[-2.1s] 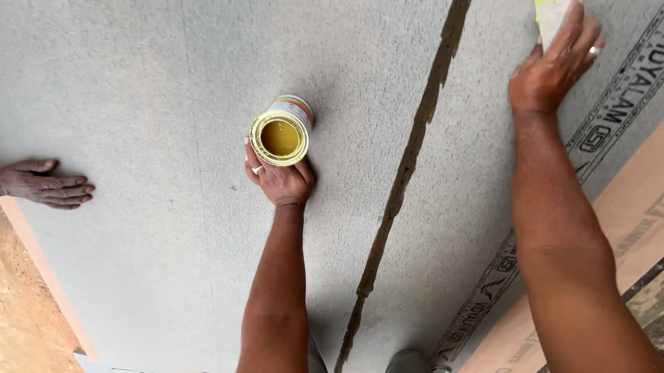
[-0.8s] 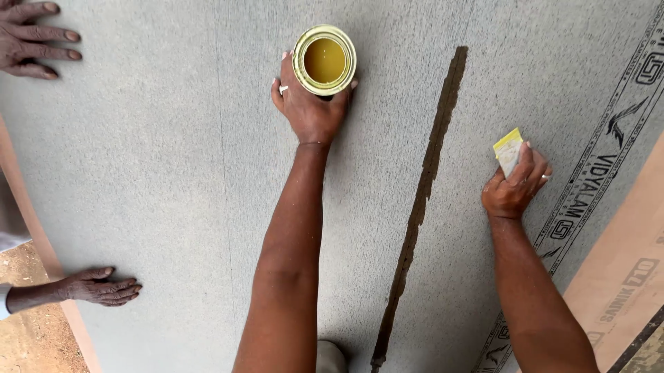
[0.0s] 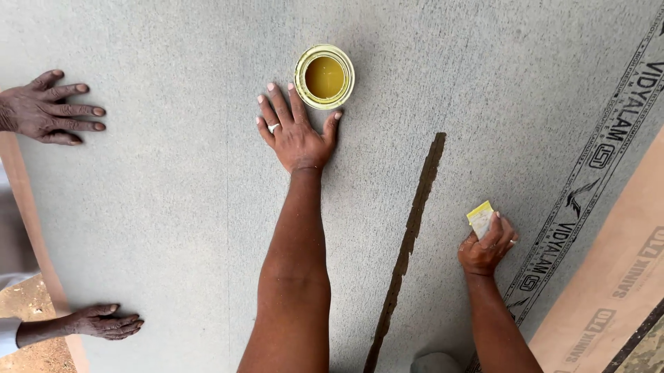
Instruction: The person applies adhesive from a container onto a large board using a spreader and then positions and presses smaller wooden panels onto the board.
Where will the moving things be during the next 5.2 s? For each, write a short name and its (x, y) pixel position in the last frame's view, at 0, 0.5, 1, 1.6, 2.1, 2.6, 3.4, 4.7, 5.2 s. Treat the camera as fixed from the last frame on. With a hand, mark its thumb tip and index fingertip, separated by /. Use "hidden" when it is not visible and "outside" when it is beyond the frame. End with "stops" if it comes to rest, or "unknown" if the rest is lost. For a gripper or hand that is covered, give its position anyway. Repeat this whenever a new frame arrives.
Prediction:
flat spreader with yellow tip: (482, 220) (414, 110) (314, 85) (332, 67) (427, 120) (457, 141) (444, 138) (475, 45) (490, 9)
right hand: (480, 222)/(495, 212) (435, 115)/(449, 103) (330, 91)/(329, 78) (341, 69)/(341, 62) (446, 117)/(450, 98) (466, 159)/(462, 141) (461, 156)/(443, 143) (499, 63)/(479, 53) (510, 33)/(493, 18)

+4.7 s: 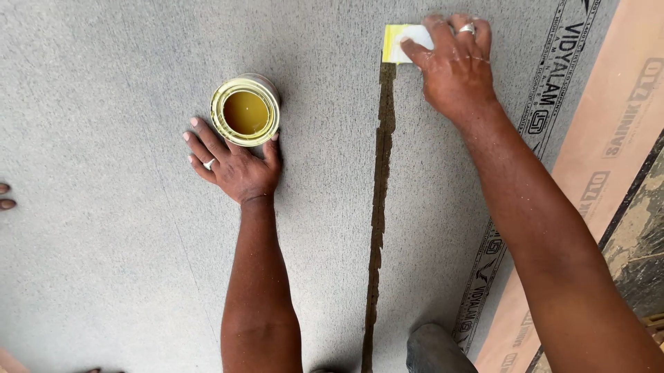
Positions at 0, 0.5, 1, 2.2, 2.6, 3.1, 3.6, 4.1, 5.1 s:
flat spreader with yellow tip: (409, 44) (416, 4) outside outside outside outside (412, 49) (403, 157) (254, 118)
left hand: (274, 132)/(218, 111) (275, 136)/(222, 114) (275, 137)/(224, 115) (274, 135)/(225, 113) (273, 136)/(223, 114) (269, 136)/(222, 114) (269, 137)/(220, 119) (271, 133)/(227, 115) (284, 135)/(241, 111)
right hand: (436, 60)/(414, 52) (441, 26)/(421, 13) (434, 13)/outside outside outside outside outside (415, 176)/(411, 159) (271, 123)/(267, 112)

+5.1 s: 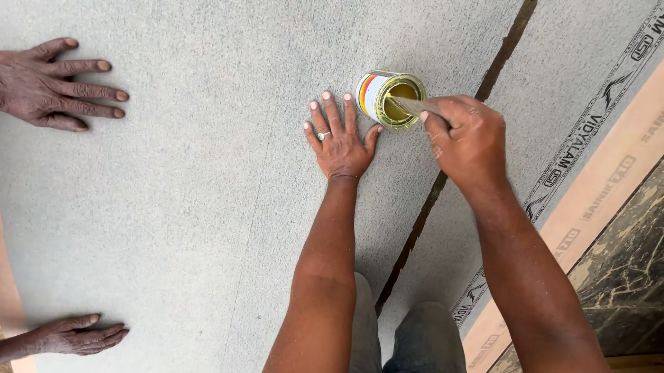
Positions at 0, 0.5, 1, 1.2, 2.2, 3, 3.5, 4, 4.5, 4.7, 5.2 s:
flat spreader with yellow tip: (415, 107) (477, 150) (581, 59) (567, 7) outside outside outside outside outside outside outside
left hand: (380, 129)/(347, 97) (399, 133)/(358, 96) (413, 83)/(359, 51) (410, 81)/(354, 48) (401, 82)/(347, 50) (396, 82)/(339, 50) (395, 82)/(337, 53) (399, 80)/(342, 51) (409, 72)/(363, 42) (411, 73)/(363, 45) (414, 73)/(361, 49)
right hand: (430, 115)/(431, 105) (495, 148)/(504, 130) (585, 70)/(585, 47) (567, 27)/(567, 4) outside outside outside outside outside outside outside

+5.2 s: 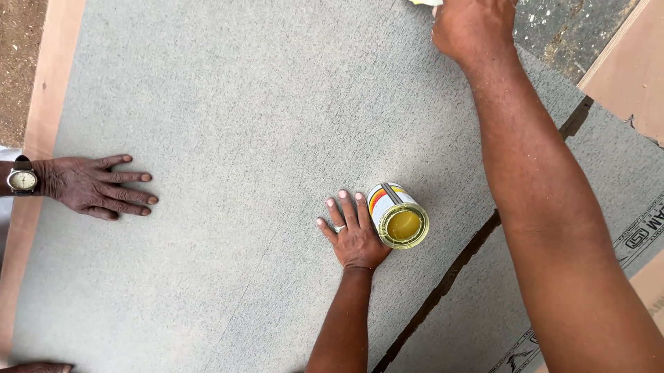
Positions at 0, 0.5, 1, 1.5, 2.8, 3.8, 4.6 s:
flat spreader with yellow tip: (427, 2) (418, 5) (403, 31) (387, 58) hidden (414, 103) (418, 250)
left hand: (398, 231)/(356, 197) (397, 231)/(355, 198) (396, 230)/(354, 197) (395, 228)/(354, 194) (393, 232)/(352, 199) (392, 232)/(357, 197) (397, 230)/(378, 200)
right hand: (441, 22)/(445, 2) (436, 30)/(447, 3) (412, 58)/(410, 35) (399, 83)/(396, 59) unknown

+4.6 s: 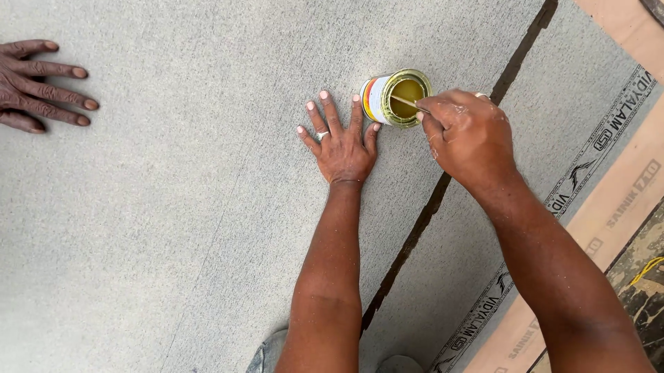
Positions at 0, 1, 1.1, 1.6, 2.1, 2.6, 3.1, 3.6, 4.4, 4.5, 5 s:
flat spreader with yellow tip: (410, 104) (384, 184) (313, 167) (272, 141) (273, 127) (287, 89) (294, 53) (309, 3) outside outside (313, 29)
left hand: (379, 127)/(356, 99) (281, 235)/(259, 205) (284, 235)/(264, 204) (290, 234)/(273, 204) (288, 235)/(271, 205) (287, 232)/(270, 202) (284, 233)/(267, 204) stops
right hand: (429, 110)/(429, 97) (383, 213)/(380, 179) (321, 182)/(313, 160) (280, 166)/(272, 141) (287, 147)/(277, 124) (302, 110)/(292, 88) (314, 80)/(303, 57) (334, 39)/(318, 11) (348, 3)/outside (351, 11)/outside (324, 59)/(314, 31)

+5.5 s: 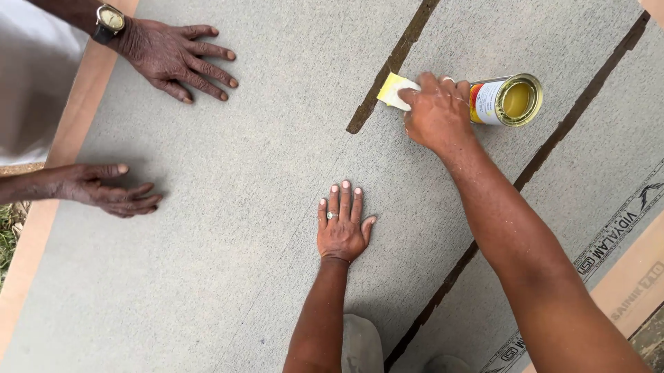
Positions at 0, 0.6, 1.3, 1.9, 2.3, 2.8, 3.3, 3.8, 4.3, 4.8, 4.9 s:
flat spreader with yellow tip: (399, 92) (387, 98) (437, 43) (568, 113) (528, 114) (552, 152) (364, 253) (295, 257) (295, 247) (312, 219) (315, 226)
left hand: (373, 218)/(357, 189) (373, 215)/(358, 186) (373, 217)/(358, 188) (374, 217)/(358, 189) (376, 220)/(360, 191) (381, 226)/(364, 197) (342, 287)/(334, 256) (332, 288)/(339, 274) (338, 290)/(342, 270) (340, 290)/(341, 264) (340, 290)/(340, 264)
right hand: (404, 115)/(400, 95) (395, 135)/(390, 113) (451, 68)/(438, 47) (580, 119)/(583, 124) (541, 115)/(547, 110) (573, 156)/(583, 141) (370, 266)/(364, 247) (307, 277)/(298, 255) (306, 270)/(299, 250) (323, 246)/(317, 225) (324, 242)/(318, 221)

